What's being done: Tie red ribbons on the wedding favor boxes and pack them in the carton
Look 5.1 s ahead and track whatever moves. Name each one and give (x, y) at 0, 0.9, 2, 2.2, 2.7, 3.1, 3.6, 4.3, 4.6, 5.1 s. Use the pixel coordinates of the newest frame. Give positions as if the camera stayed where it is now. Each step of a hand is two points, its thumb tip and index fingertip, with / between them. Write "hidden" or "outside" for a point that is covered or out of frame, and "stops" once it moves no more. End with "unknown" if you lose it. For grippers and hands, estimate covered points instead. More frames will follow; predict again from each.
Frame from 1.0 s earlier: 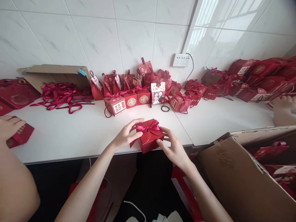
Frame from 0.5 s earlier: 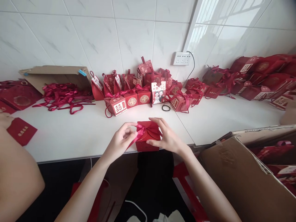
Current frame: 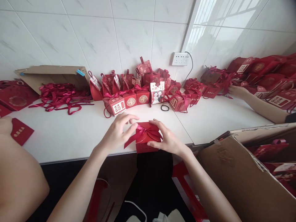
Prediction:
left hand: (138, 126)/(140, 123) (151, 132)/(150, 131) (152, 132)/(149, 134) (150, 129)/(148, 128) (141, 128)/(138, 133) (139, 133)/(140, 133) (140, 128)/(140, 131) (140, 131)/(139, 135) (141, 128)/(137, 132) (140, 130)/(141, 134)
right hand: (148, 143)/(149, 121) (153, 148)/(147, 148) (155, 154)/(149, 156) (165, 134)/(162, 131) (154, 125)/(159, 131) (154, 126)/(159, 132) stops

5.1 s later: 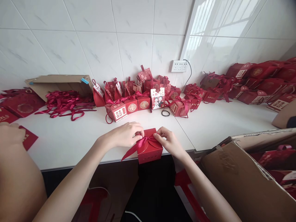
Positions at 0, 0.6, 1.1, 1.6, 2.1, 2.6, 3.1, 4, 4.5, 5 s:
right hand: (154, 133)/(158, 139) (155, 132)/(158, 139) (155, 133)/(159, 140) (155, 134)/(159, 140) (156, 134)/(158, 140) (155, 134)/(158, 140) (155, 134)/(159, 140) (155, 135)/(158, 141) (157, 135)/(159, 139) (139, 153)/(139, 149)

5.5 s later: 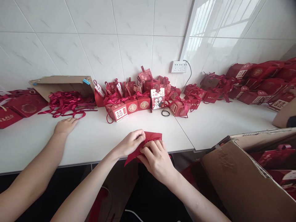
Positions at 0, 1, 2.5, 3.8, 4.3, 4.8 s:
red square favor box with ribbon bow: (150, 146) (150, 148) (156, 147) (168, 144) (201, 152) (232, 162)
left hand: (146, 135)/(142, 141) (149, 139)/(146, 141) (146, 134)/(141, 143) (173, 161)/(175, 163) (158, 125)/(155, 130) (206, 150)/(210, 126)
right hand: (140, 152)/(142, 154) (146, 177)/(146, 179) (163, 132)/(168, 141) (170, 154)/(187, 130) (198, 166)/(228, 138) (225, 173)/(275, 157)

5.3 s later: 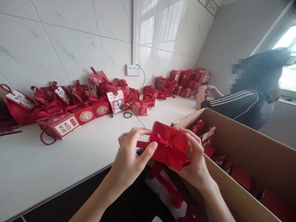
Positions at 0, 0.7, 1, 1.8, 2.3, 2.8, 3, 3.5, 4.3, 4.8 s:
red square favor box with ribbon bow: (168, 146) (175, 150) (175, 152) (158, 150) (165, 155) (169, 155) (173, 156) (225, 156) (172, 170) (178, 156)
left hand: (152, 141)/(150, 132) (174, 178)/(181, 178) (181, 183)/(186, 186) (155, 173)/(161, 177) (174, 187)/(180, 186) (183, 187)/(191, 192) (162, 158)/(164, 162) (157, 136)/(155, 131) (154, 135)/(154, 135) (156, 144)/(165, 140)
right hand: (168, 155)/(186, 134) (176, 158)/(195, 138) (181, 160)/(196, 141) unknown

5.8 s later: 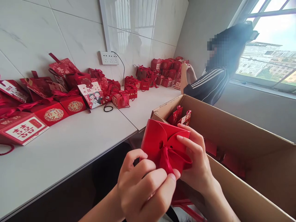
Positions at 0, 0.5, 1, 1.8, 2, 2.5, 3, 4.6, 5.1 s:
red square favor box with ribbon bow: (166, 148) (169, 147) (170, 147) (245, 140) (239, 145) (216, 137) (196, 151) hidden hidden
red hexagonal favor box with white label, bow and cord loop: (19, 128) (19, 128) (19, 128) (19, 128) (19, 128) (19, 128) (19, 128) (19, 128) (14, 133)
left hand: (169, 171)/(173, 177) (173, 169)/(177, 178) (146, 126)/(143, 130) (134, 129)/(136, 121) (133, 129)/(136, 122) (131, 130)/(135, 122) (134, 129)/(135, 122) (96, 131)/(103, 126) (20, 134)/outside
right hand: (167, 156)/(177, 137) (169, 157)/(180, 137) (171, 157)/(180, 135) (245, 143)/(223, 138) (269, 143)/(249, 140) (219, 139)/(225, 128) (198, 155)/(202, 143) (154, 109)/(154, 104) (70, 130)/(67, 126)

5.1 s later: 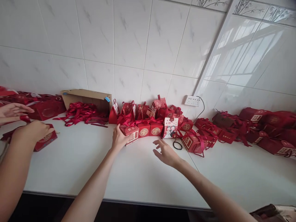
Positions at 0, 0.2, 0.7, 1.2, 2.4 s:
red hexagonal favor box with white label, bow and cord loop: (129, 133) (135, 153) (159, 180) (159, 189) (190, 204)
left hand: (131, 135)/(120, 124) (134, 156)/(132, 137) (146, 162)/(144, 155) (154, 164)/(146, 175) outside
right hand: (155, 150)/(154, 145) (157, 145)/(156, 144) (178, 166)/(176, 159) (170, 162)/(174, 171) (189, 219)/(221, 201)

